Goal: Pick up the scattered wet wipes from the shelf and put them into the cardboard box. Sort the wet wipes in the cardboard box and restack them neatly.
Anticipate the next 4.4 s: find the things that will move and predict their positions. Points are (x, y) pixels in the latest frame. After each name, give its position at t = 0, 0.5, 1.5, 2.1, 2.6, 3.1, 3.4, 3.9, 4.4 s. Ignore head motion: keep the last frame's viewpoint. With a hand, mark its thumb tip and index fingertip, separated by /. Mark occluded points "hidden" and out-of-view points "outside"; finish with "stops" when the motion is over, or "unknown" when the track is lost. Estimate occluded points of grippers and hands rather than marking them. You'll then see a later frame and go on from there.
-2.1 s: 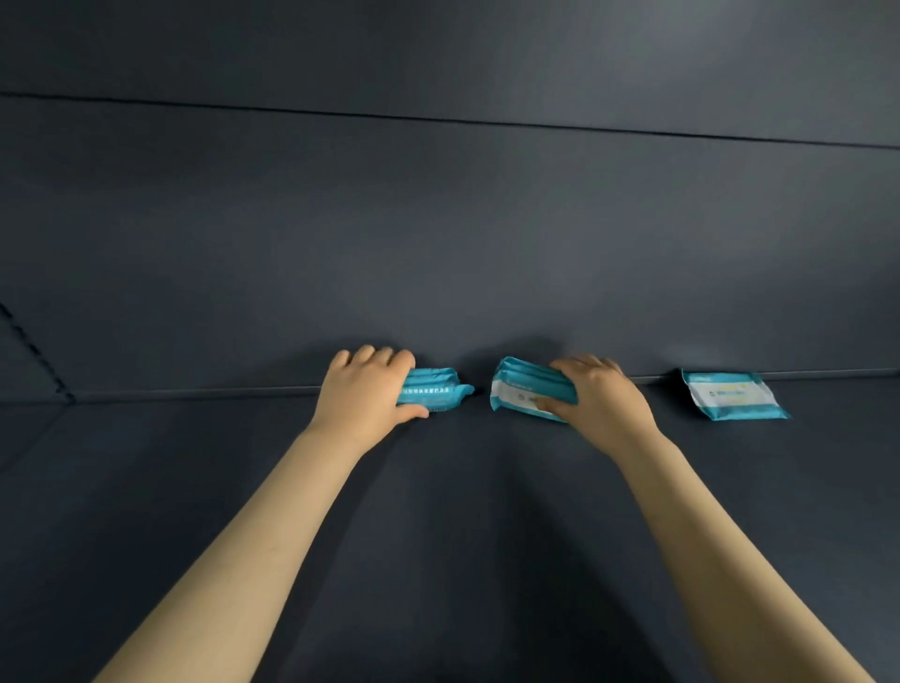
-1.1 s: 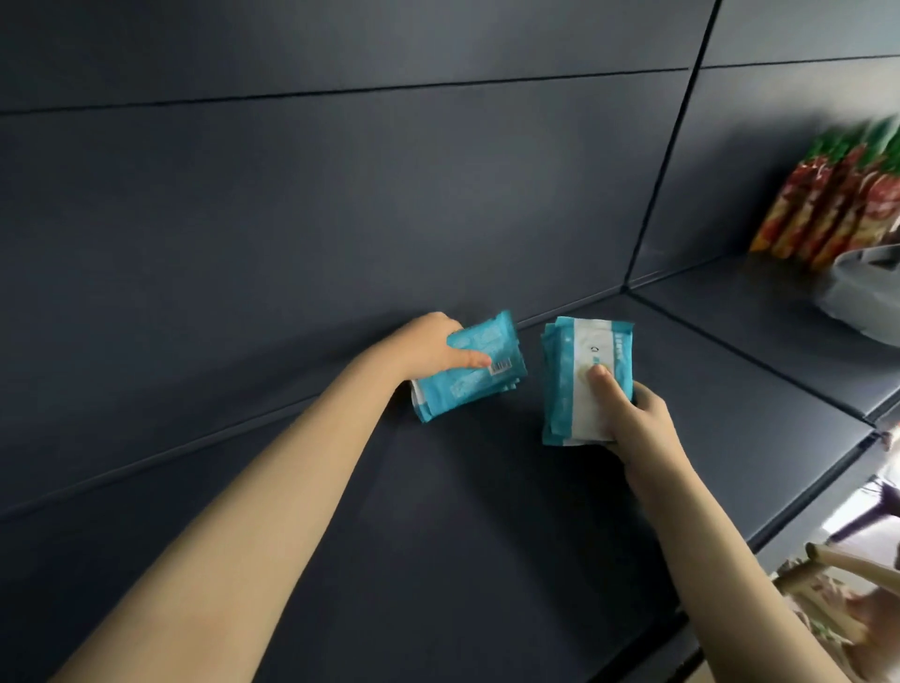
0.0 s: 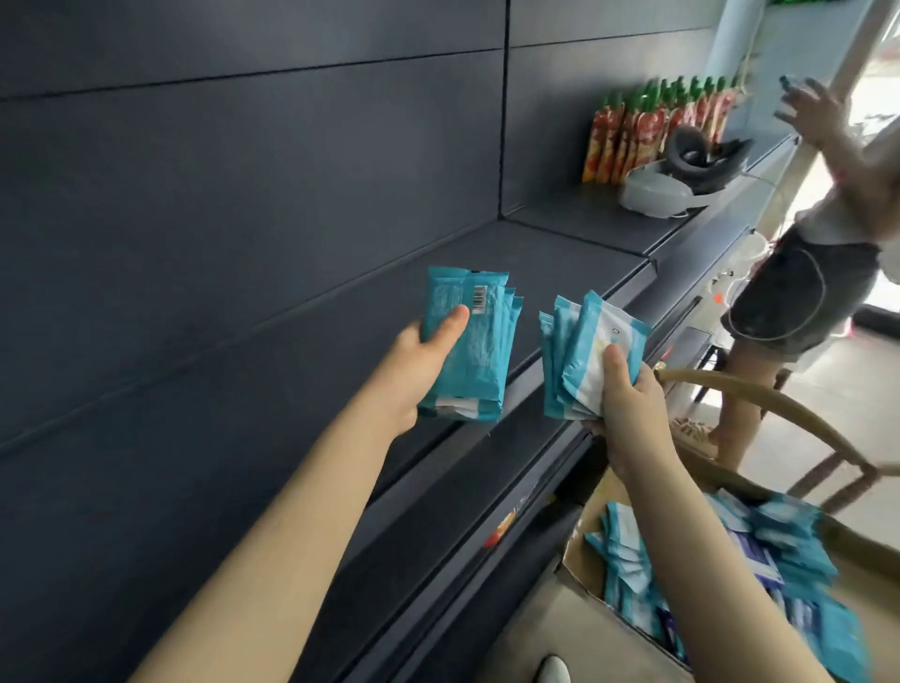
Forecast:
bunch of teal wet wipe packs: (470, 345) (687, 482) (677, 534) hidden hidden hidden hidden hidden hidden
bunch of teal wet wipe packs: (593, 358) (828, 530) (745, 559) hidden hidden hidden hidden hidden hidden
teal wet wipe pack: hidden hidden (712, 490) (700, 497) (764, 497) outside outside stops
teal wet wipe pack: hidden hidden (783, 503) (772, 508) (887, 578) outside outside outside outside
teal wet wipe pack: hidden hidden hidden hidden (783, 504) (783, 504) (783, 504) (783, 504) (760, 506)
left hand: (465, 303)/(467, 320) (699, 441)/(668, 448) (667, 516)/(649, 510) (701, 501)/(676, 496) (758, 498)/(750, 491) outside outside (761, 492)/(755, 484) (759, 510)/(738, 501)
right hand: (611, 342)/(599, 349) (847, 507)/(828, 522) (782, 548)/(788, 571) (765, 506)/(794, 521) (899, 587)/outside outside outside (839, 551)/(840, 556) (829, 546)/(837, 547)

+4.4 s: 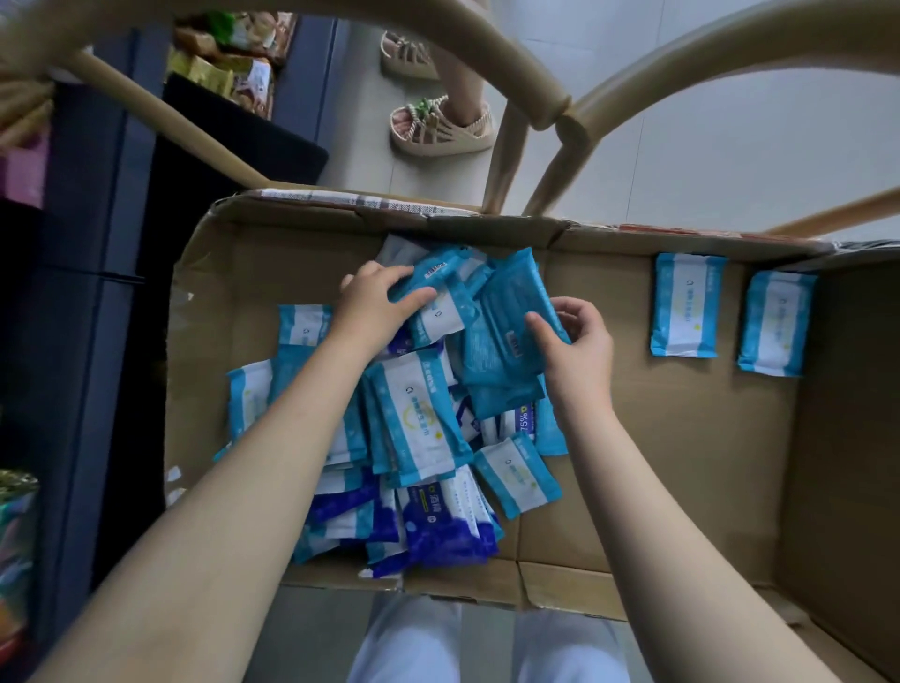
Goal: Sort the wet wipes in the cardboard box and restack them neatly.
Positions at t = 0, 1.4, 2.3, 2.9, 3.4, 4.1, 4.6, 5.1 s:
teal wet wipe pack: (433, 275) (649, 332) (709, 312) (709, 312) (709, 312) (709, 312) hidden hidden
teal wet wipe pack: (522, 310) (769, 364) (803, 326) (794, 313) (794, 313) (794, 313) hidden hidden
teal wet wipe pack: (419, 415) (419, 415) (419, 415) (419, 415) (381, 412) (692, 322) (712, 308) (712, 308)
teal wet wipe pack: hidden (494, 333) (494, 333) (494, 333) (490, 335) (794, 342) (795, 325) (793, 328)
left hand: (432, 284)/(413, 265) (627, 340)/(617, 322) (669, 337)/(651, 320) (396, 413)/(360, 397) (376, 426)/(353, 421) (664, 340)/(656, 318) (685, 322)/(665, 300) (379, 350)/(364, 335)
right hand: (532, 314)/(544, 307) (775, 378)/(779, 365) (798, 350)/(822, 328) (510, 354)/(518, 346) (501, 352)/(515, 347) (829, 365)/(834, 355) (827, 346)/(845, 337) (601, 397)/(611, 388)

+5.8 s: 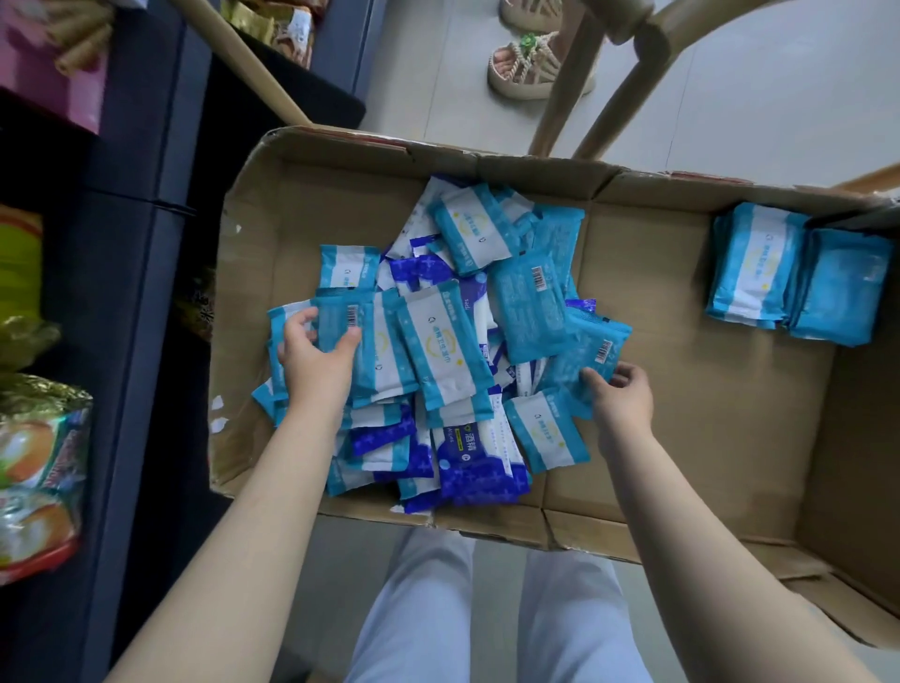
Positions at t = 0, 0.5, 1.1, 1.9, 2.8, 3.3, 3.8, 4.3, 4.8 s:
teal wet wipe pack: (342, 335) (464, 321) (699, 369) (731, 375) (731, 375) (731, 375) hidden hidden hidden
teal wet wipe pack: (585, 358) (672, 359) (810, 395) (818, 393) (818, 393) hidden hidden hidden hidden
teal wet wipe pack: (442, 345) (442, 345) (442, 345) hidden (475, 370) (734, 382) (742, 372) (729, 381) (729, 381)
teal wet wipe pack: hidden hidden (529, 340) (529, 340) (581, 350) (816, 406) (807, 388) (814, 384) (814, 384)
left hand: (353, 323)/(320, 306) (464, 307)/(447, 287) (704, 362)/(701, 346) (521, 335)/(512, 314) (475, 362)/(441, 354) (714, 385)/(699, 357) (735, 375)/(703, 348) (656, 361)/(639, 341) (364, 354)/(327, 341)
right hand: (586, 367)/(606, 366) (682, 366)/(681, 359) (827, 396)/(825, 388) (688, 395)/(686, 387) (607, 359)/(607, 355) (851, 426)/(853, 412) (830, 408)/(847, 389) (774, 403)/(780, 382) (549, 334)/(571, 306)

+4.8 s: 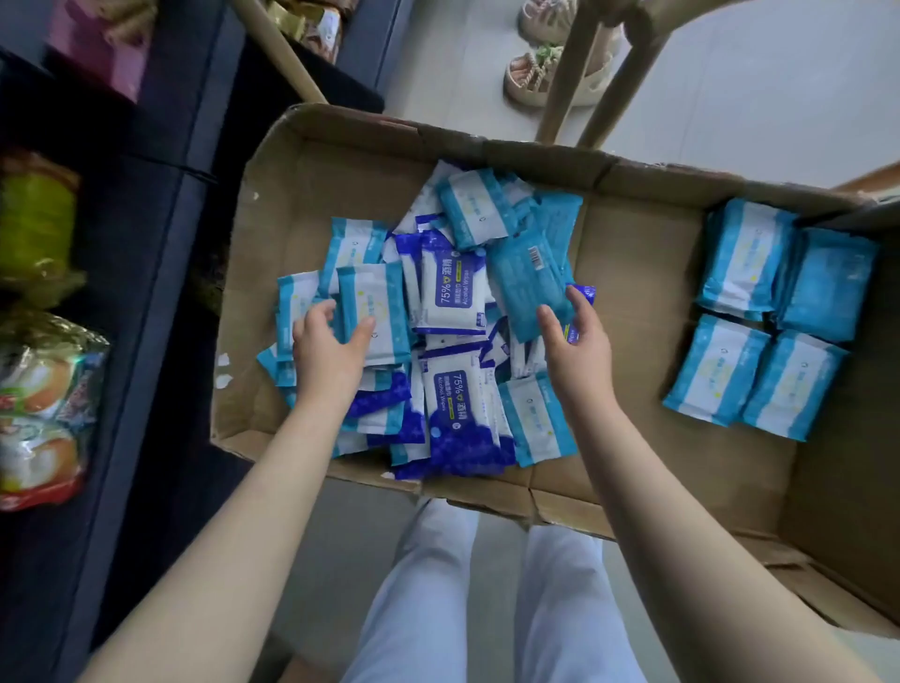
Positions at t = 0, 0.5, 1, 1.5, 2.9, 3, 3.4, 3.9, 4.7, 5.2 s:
teal wet wipe pack: (373, 313) (382, 313) (487, 330) (721, 374) (733, 363) (733, 363) (733, 363) (733, 363) hidden hidden
teal wet wipe pack: (530, 283) (527, 286) (641, 365) (816, 405) (809, 386) (809, 386) (809, 386) (809, 386) hidden hidden
teal wet wipe pack: hidden hidden (373, 320) (373, 320) (372, 319) (373, 320) (350, 328) (584, 363) (731, 368) (731, 368)
teal wet wipe pack: (537, 418) (537, 418) (537, 418) (537, 418) (537, 418) (537, 418) (535, 423) (758, 411) (849, 391) (821, 376)
left hand: (367, 316)/(334, 304) (374, 332)/(361, 324) (470, 352)/(463, 335) (695, 383)/(689, 359) (371, 317)/(329, 310) (372, 316)/(338, 311) (345, 323)/(322, 328) (569, 367)/(577, 342) (678, 340)/(661, 326) (485, 195)/(443, 194)
right hand: (543, 307)/(566, 285) (536, 294)/(554, 288) (659, 377)/(662, 370) (846, 420)/(847, 416) (545, 352)/(565, 354) (546, 376)/(558, 378) (533, 405)/(545, 407) (783, 399)/(794, 392) (838, 366)/(856, 362) (586, 241)/(599, 237)

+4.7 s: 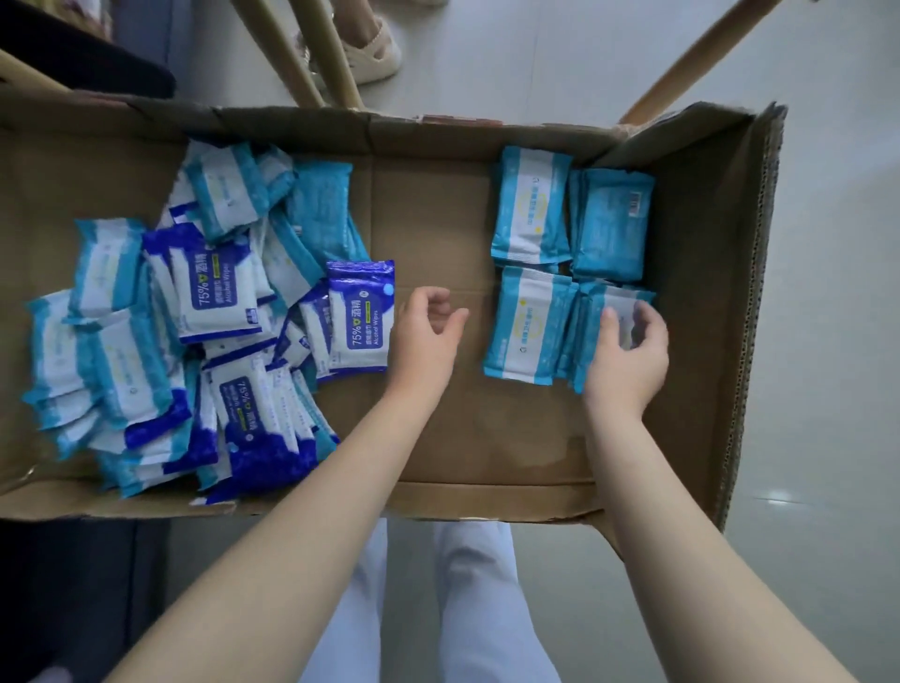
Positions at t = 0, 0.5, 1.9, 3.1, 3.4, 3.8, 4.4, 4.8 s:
teal wet wipe pack: (612, 335) (571, 326) hidden hidden hidden hidden hidden hidden
teal wet wipe pack: (226, 190) (237, 190) (491, 340) (520, 331) (520, 331) (520, 331) (520, 331) hidden
teal wet wipe pack: (321, 211) (321, 211) (598, 346) (624, 342) stops
teal wet wipe pack: (58, 344) (58, 344) (58, 344) (58, 344) (58, 344) (76, 342) (71, 364) (419, 338)
teal wet wipe pack: (128, 365) (128, 365) (128, 365) (128, 365) (128, 365) (131, 367) (221, 351) (534, 346)
left hand: (462, 307)/(447, 295) (231, 175)/(197, 180) (472, 334)/(469, 312) (116, 316)/(104, 306) (69, 350)/(44, 343) (82, 348)/(60, 348) (65, 379)/(69, 367) (397, 352)/(404, 332)
right hand: (611, 310)/(634, 302) (348, 214)/(376, 207) (625, 354)/(634, 340) (351, 286)/(373, 267) (202, 328)/(202, 334) (137, 375)/(169, 356) (243, 358)/(249, 352) (555, 371)/(562, 366)

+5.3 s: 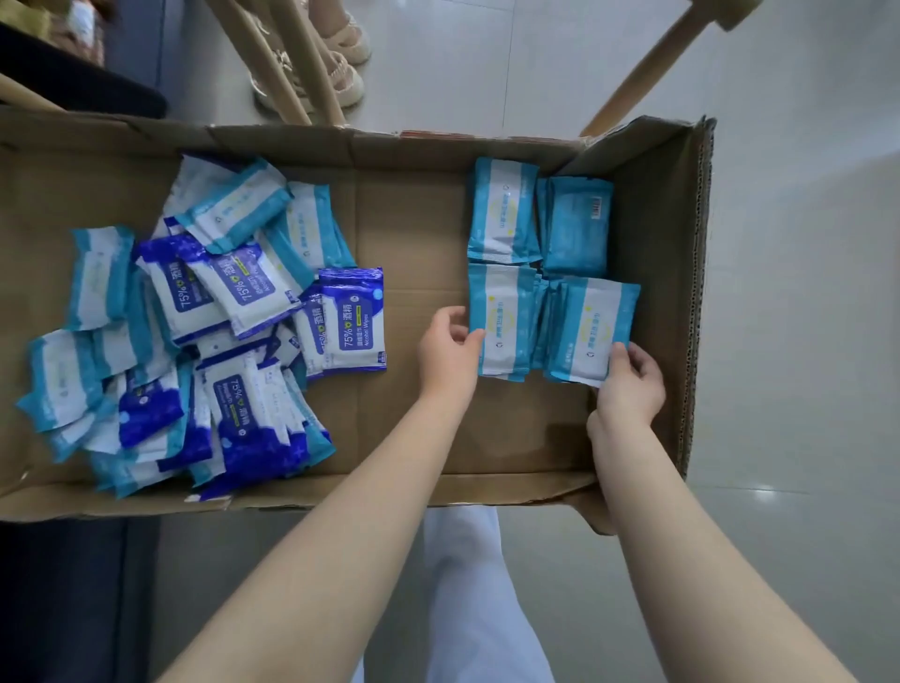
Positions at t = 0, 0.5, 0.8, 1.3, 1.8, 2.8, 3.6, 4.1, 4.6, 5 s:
teal wet wipe pack: (100, 277) (100, 277) (107, 267) (152, 324) (137, 312) (512, 212) (544, 214) stops
teal wet wipe pack: (233, 206) (233, 206) (233, 206) (235, 203) (262, 212) (598, 223) (491, 223) stops
teal wet wipe pack: (65, 377) (65, 377) (65, 377) (65, 377) (65, 377) (65, 377) (83, 373) (106, 375) (124, 420) (139, 379)
teal wet wipe pack: (121, 339) (121, 339) (121, 339) (121, 339) (121, 339) (121, 339) (121, 339) (112, 332) (143, 362) (214, 319)
left hand: (479, 328)/(467, 311) (179, 250)/(173, 237) (115, 274)/(81, 268) (142, 326)/(116, 333) (85, 313)/(81, 311) (488, 228)/(472, 215) (56, 359)/(34, 351) (68, 374)/(45, 359) (85, 421)/(73, 414) (82, 379)/(82, 373)
right hand: (614, 345)/(621, 341) (390, 267)/(397, 260) (184, 252)/(201, 252) (217, 216)/(276, 225) (275, 239)/(297, 232) (623, 246)/(631, 240) (129, 304)/(147, 298) (111, 334)/(145, 319) (148, 369)/(165, 365) (233, 335)/(226, 333)

